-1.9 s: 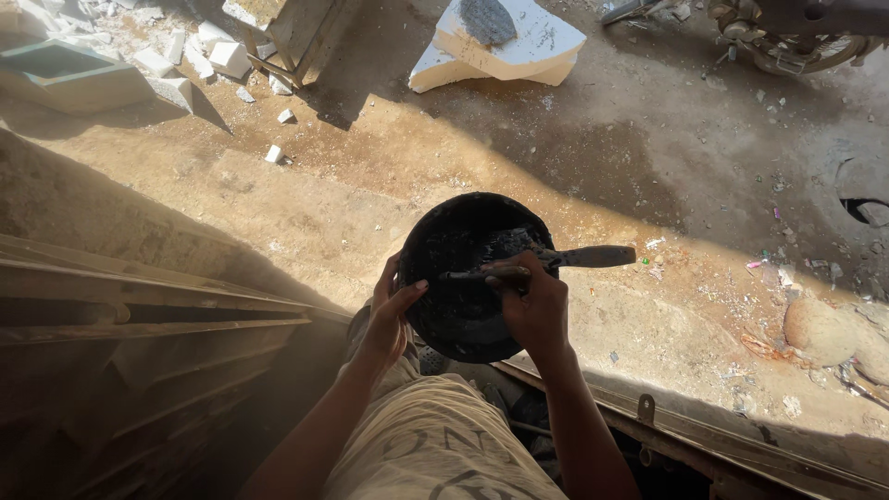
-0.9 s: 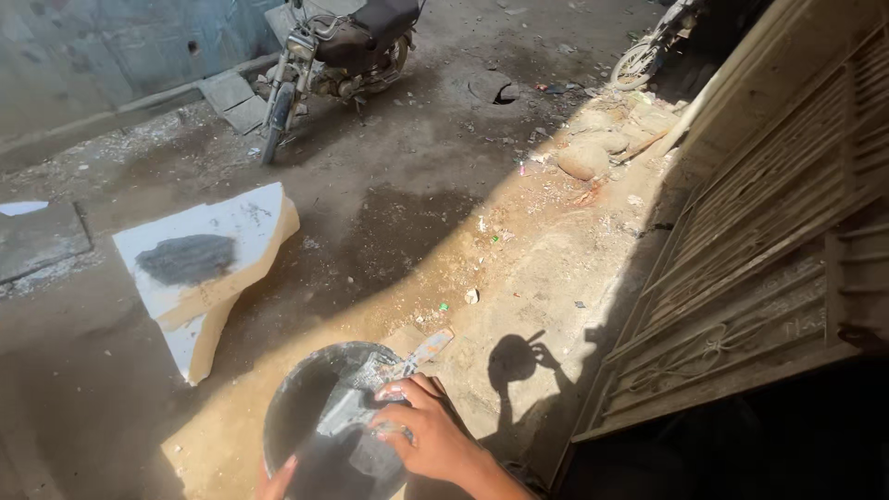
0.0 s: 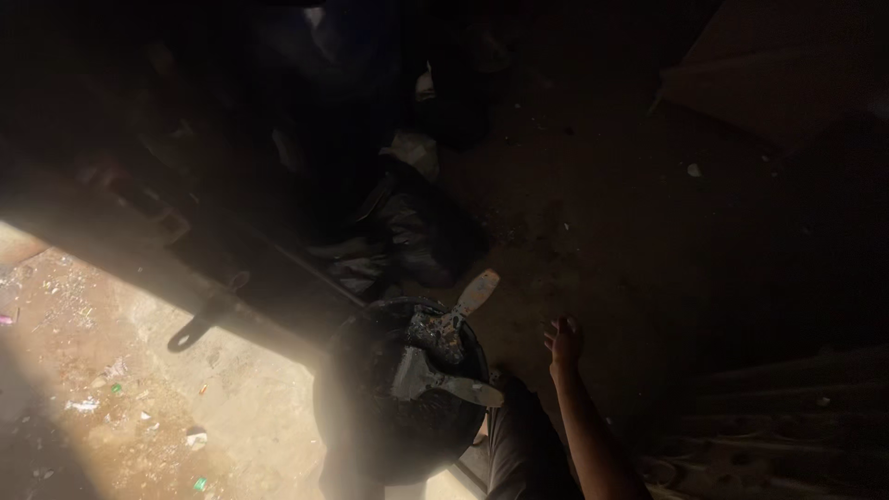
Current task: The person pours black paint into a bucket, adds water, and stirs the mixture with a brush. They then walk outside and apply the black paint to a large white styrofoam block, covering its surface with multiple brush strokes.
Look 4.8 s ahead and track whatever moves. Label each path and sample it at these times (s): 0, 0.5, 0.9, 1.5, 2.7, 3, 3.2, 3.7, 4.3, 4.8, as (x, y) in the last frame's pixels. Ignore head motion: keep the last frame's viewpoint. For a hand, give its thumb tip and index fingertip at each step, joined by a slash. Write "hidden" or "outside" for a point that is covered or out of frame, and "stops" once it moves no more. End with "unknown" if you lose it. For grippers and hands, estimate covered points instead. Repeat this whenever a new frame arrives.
black plastic bowl: (403, 389) (532, 125) (612, 67) (745, 39) outside outside outside outside outside outside
gray paintbrush: (442, 381) (567, 131) (641, 81) (777, 54) outside outside outside outside outside outside
orange-handled paintbrush: (456, 315) (610, 72) (703, 40) (835, 23) outside outside outside outside outside outside
left hand: (361, 407)/(349, 380) (476, 147)/(465, 133) (558, 65)/(559, 64) (701, 25)/(704, 38) outside outside outside outside outside outside
right hand: (559, 300)/(565, 299) (652, 286)/(655, 290) (637, 343)/(645, 358) (790, 239)/(773, 259) outside outside outside outside outside outside

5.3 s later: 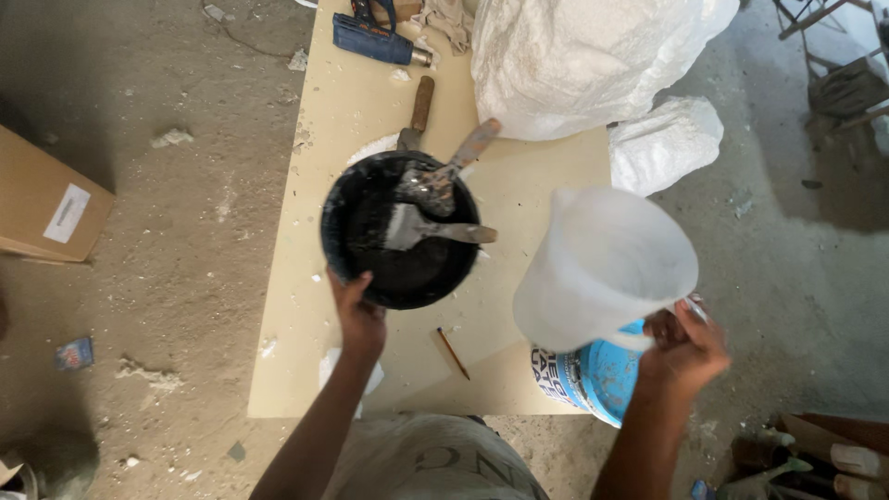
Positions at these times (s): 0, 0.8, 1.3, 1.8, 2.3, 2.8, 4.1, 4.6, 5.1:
black plastic bowl: (401, 231) (318, 294) (312, 427) outside outside outside hidden hidden hidden
gray paintbrush: (431, 229) (361, 286) (344, 394) outside outside outside hidden hidden hidden
orange-handled paintbrush: (451, 168) (378, 210) (319, 320) outside outside outside hidden hidden hidden
translucent plastic jug: (606, 269) (545, 240) (545, 240) hidden hidden hidden hidden hidden hidden
left hand: (369, 275)/(345, 244) (265, 361)/(255, 326) outside/(244, 494) outside outside outside unknown
right hand: (686, 309)/(680, 302) (573, 260)/(569, 270) (415, 355)/(396, 323) outside outside outside unknown

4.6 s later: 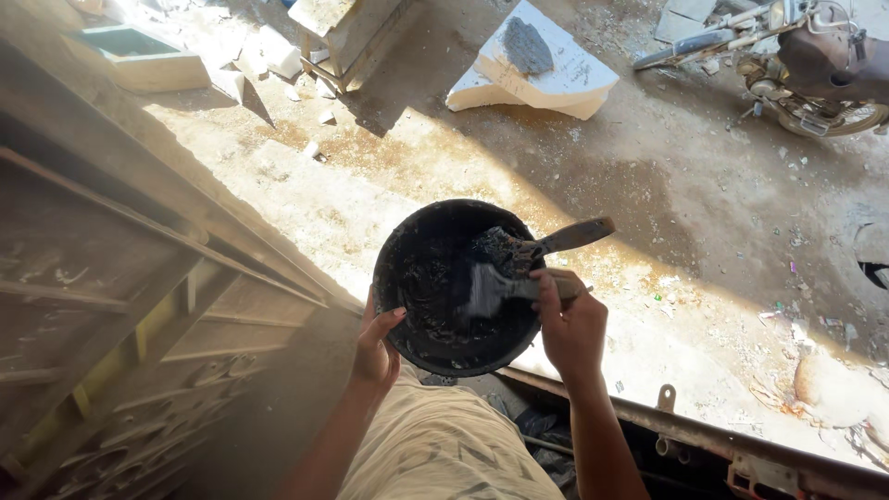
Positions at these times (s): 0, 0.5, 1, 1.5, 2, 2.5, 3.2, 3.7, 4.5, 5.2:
black plastic bowl: (457, 287) (475, 253) (504, 166) (488, 99) (480, 77) (471, 64) (438, 18) (442, 3) outside outside
gray paintbrush: (511, 289) (496, 270) (519, 156) (517, 95) (487, 86) (475, 47) (456, 12) outside outside outside
orange-handled paintbrush: (539, 247) (553, 214) (568, 147) (545, 91) (540, 73) (530, 58) outside outside outside outside
left hand: (401, 314)/(396, 272) (420, 278)/(403, 244) (458, 167)/(458, 147) (449, 94)/(457, 80) (440, 69)/(451, 57) (431, 55)/(441, 44) (399, 18)/(401, 8) (407, 10)/(395, 3) outside outside
right hand: (530, 280)/(519, 280) (528, 245)/(519, 248) (549, 157)/(541, 157) (531, 89)/(526, 92) (512, 73)/(507, 79) (500, 46)/(497, 49) outside/(464, 2) outside outside outside

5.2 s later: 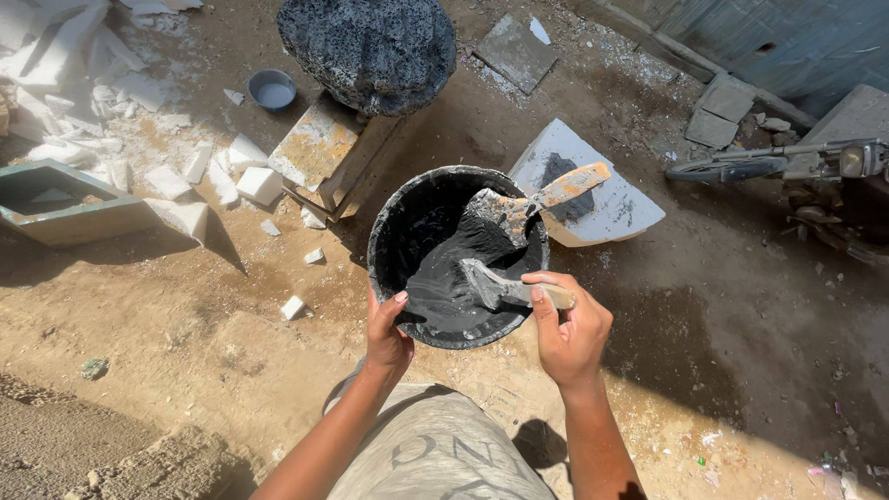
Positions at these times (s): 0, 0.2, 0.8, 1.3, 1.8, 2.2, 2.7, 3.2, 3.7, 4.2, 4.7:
black plastic bowl: (457, 257) (461, 249) (443, 227) (475, 88) (502, 13) outside outside outside outside outside outside
gray paintbrush: (508, 290) (457, 270) (492, 210) (499, 101) outside outside outside outside outside outside outside
orange-handled paintbrush: (533, 203) (541, 203) (512, 193) (528, 51) outside outside outside outside outside outside outside
left hand: (403, 298)/(393, 255) (403, 286)/(394, 245) (393, 245)/(394, 225) (435, 112)/(440, 111) (468, 26)/(465, 17) outside outside outside outside outside outside
right hand: (524, 281)/(516, 272) (493, 265)/(489, 257) (505, 213)/(501, 208) (521, 82)/(516, 83) outside outside unknown

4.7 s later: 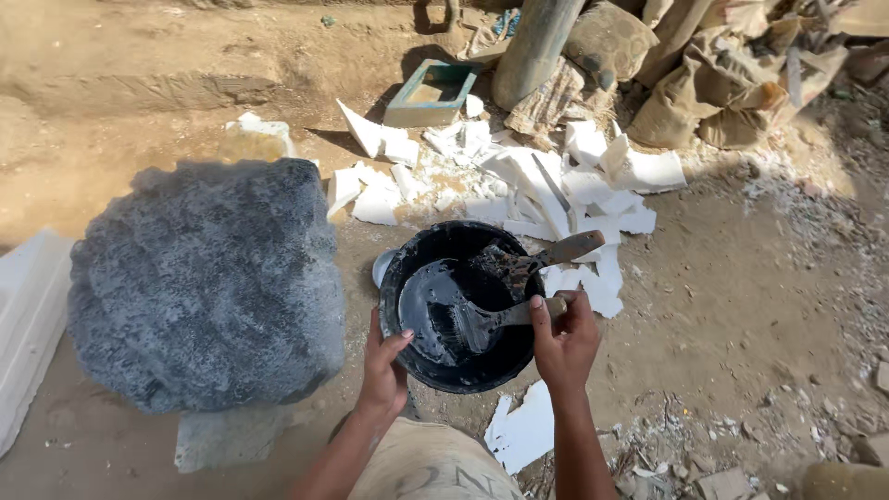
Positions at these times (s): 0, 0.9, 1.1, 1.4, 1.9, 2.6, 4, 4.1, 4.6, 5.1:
black plastic bowl: (461, 306) (277, 260) (283, 270) (284, 271) (273, 276) (243, 299) (264, 312) (270, 312) (272, 315) (266, 301)
gray paintbrush: (500, 318) (276, 219) (291, 199) (295, 200) (273, 255) (273, 205) (265, 258) (267, 291) (280, 253) (310, 236)
orange-handled paintbrush: (538, 260) (248, 157) (238, 173) (236, 166) (227, 170) (188, 187) (202, 201) (210, 199) (214, 199) (218, 187)
left hand: (404, 337)/(394, 298) (269, 327)/(228, 346) (295, 337)/(247, 351) (307, 333)/(250, 348) (300, 341)/(253, 377) (278, 366)/(218, 384) (313, 375)/(249, 408) (314, 377)/(250, 411) (318, 379)/(249, 410) (311, 371)/(237, 395)
right hand: (536, 300)/(548, 305) (282, 172)/(280, 192) (285, 157)/(283, 182) (278, 162)/(277, 186) (250, 193)/(251, 215) (256, 172)/(262, 196) (255, 222)/(254, 245) (263, 236)/(262, 256) (281, 220)/(277, 241) (301, 188)/(298, 207)

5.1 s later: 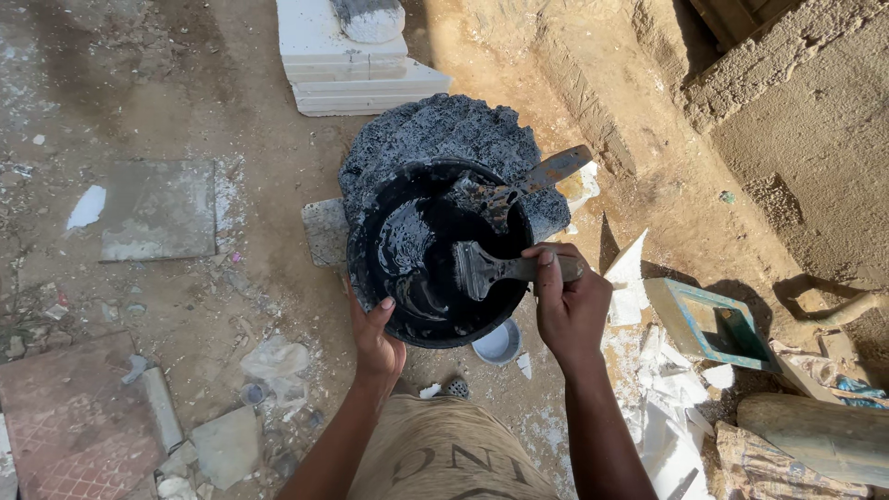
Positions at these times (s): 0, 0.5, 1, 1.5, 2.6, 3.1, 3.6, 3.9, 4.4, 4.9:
black plastic bowl: (439, 253) (430, 245) (407, 227) (419, 232) (424, 239) (409, 240) (416, 261) (385, 284) (304, 323) (298, 332)
gray paintbrush: (501, 269) (492, 254) (549, 239) (574, 233) (538, 330) (525, 334) (550, 247) (497, 213) (558, 212) hidden
orange-handled paintbrush: (520, 189) (501, 182) (480, 164) (487, 163) (487, 160) (472, 168) (468, 195) (411, 258) (329, 287) (310, 300)
left hand: (390, 305)/(364, 256) (388, 293)/(360, 253) (366, 276)/(339, 236) (372, 271)/(357, 236) (376, 279)/(357, 250) (355, 274)/(342, 246) (369, 296)/(375, 273) (346, 315)/(356, 282) (293, 362)/(271, 318) (295, 357)/(278, 327)
right hand: (540, 249)/(524, 252) (536, 233)/(521, 238) (615, 224)/(587, 229) (654, 246)/(625, 237) (582, 382)/(565, 361) (570, 371)/(558, 356) (608, 277)/(589, 259) (556, 244)/(538, 230) (568, 205)/(558, 216) unknown

